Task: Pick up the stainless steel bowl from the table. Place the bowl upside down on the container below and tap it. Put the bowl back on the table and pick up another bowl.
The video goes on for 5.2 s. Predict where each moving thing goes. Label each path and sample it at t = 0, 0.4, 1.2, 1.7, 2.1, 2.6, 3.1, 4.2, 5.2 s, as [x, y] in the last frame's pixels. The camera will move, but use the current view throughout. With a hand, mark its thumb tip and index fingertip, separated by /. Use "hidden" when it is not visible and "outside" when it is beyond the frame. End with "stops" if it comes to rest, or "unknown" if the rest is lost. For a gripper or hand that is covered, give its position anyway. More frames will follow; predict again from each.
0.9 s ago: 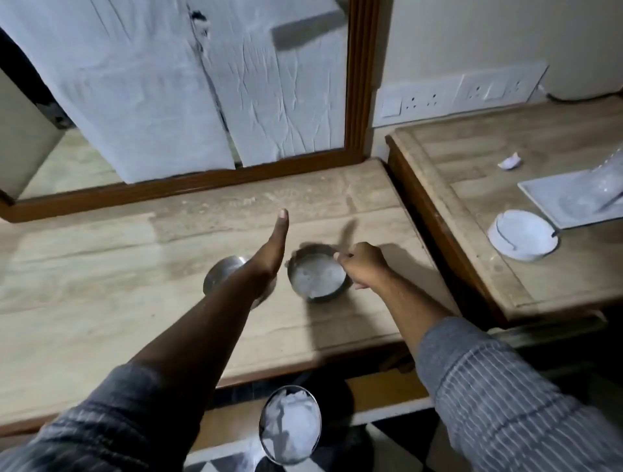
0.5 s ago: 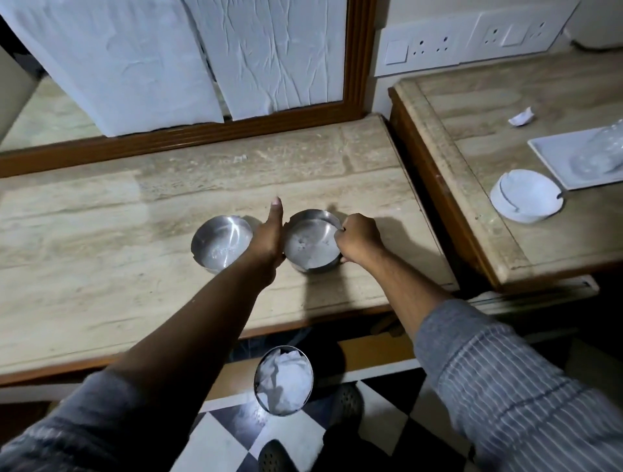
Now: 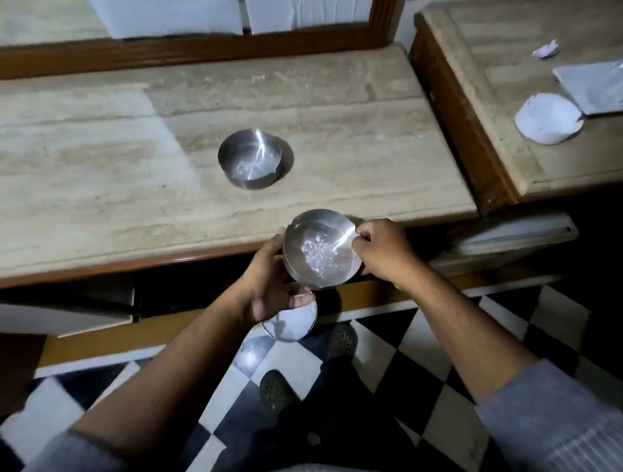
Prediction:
stainless steel bowl: [321, 248] [292, 300] [294, 304] [293, 311] [290, 312] [284, 318] [278, 321] [348, 155] [349, 153]
left hand: [289, 229]/[312, 261] [265, 280]/[311, 295] [304, 318]/[285, 284] [298, 324]/[283, 292] [293, 326]/[279, 295] [272, 300]/[274, 307] [229, 334]/[241, 319] [319, 140]/[328, 143] [206, 152]/[216, 157]
right hand: [363, 242]/[371, 245] [316, 288]/[325, 300] [294, 320]/[300, 290] [285, 344]/[289, 305] [291, 345]/[289, 311] [297, 315]/[294, 308] [304, 319]/[301, 335] [379, 152]/[378, 154] [274, 162]/[278, 162]

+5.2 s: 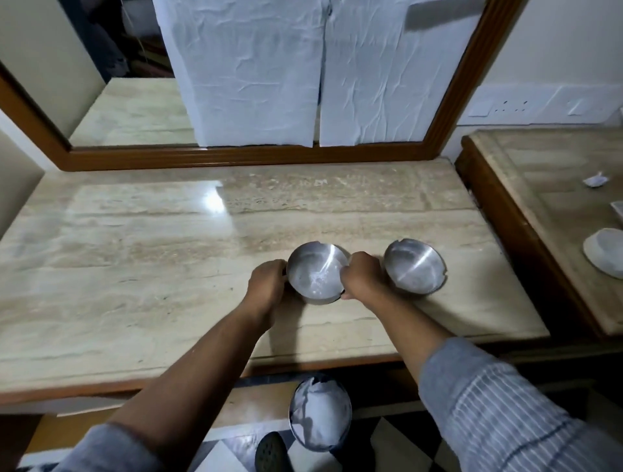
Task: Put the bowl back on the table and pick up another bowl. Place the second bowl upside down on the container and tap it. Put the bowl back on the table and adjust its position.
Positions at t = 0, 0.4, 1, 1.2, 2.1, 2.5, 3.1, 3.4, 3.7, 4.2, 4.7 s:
stainless steel bowl: [317, 272] [318, 313] [320, 420] [323, 409] [323, 414] [328, 420] [335, 454] [338, 443] [343, 368] [328, 288] [326, 277]
left hand: [288, 269]/[295, 273] [290, 289]/[339, 306] [320, 401]/[333, 410] [337, 419]/[328, 403] [328, 444]/[322, 388] [334, 425]/[327, 410] [306, 457]/[321, 454] [303, 456]/[322, 451] [306, 389]/[320, 395] [305, 299]/[314, 304] [301, 278]/[300, 281]
right hand: [346, 276]/[346, 273] [356, 315]/[357, 333] [376, 418]/[363, 407] [346, 416]/[359, 385] [318, 466]/[330, 412] [338, 433]/[341, 421] [357, 461]/[353, 470] [368, 458]/[365, 466] [375, 382]/[372, 391] [363, 285]/[361, 279] [348, 268]/[351, 256]

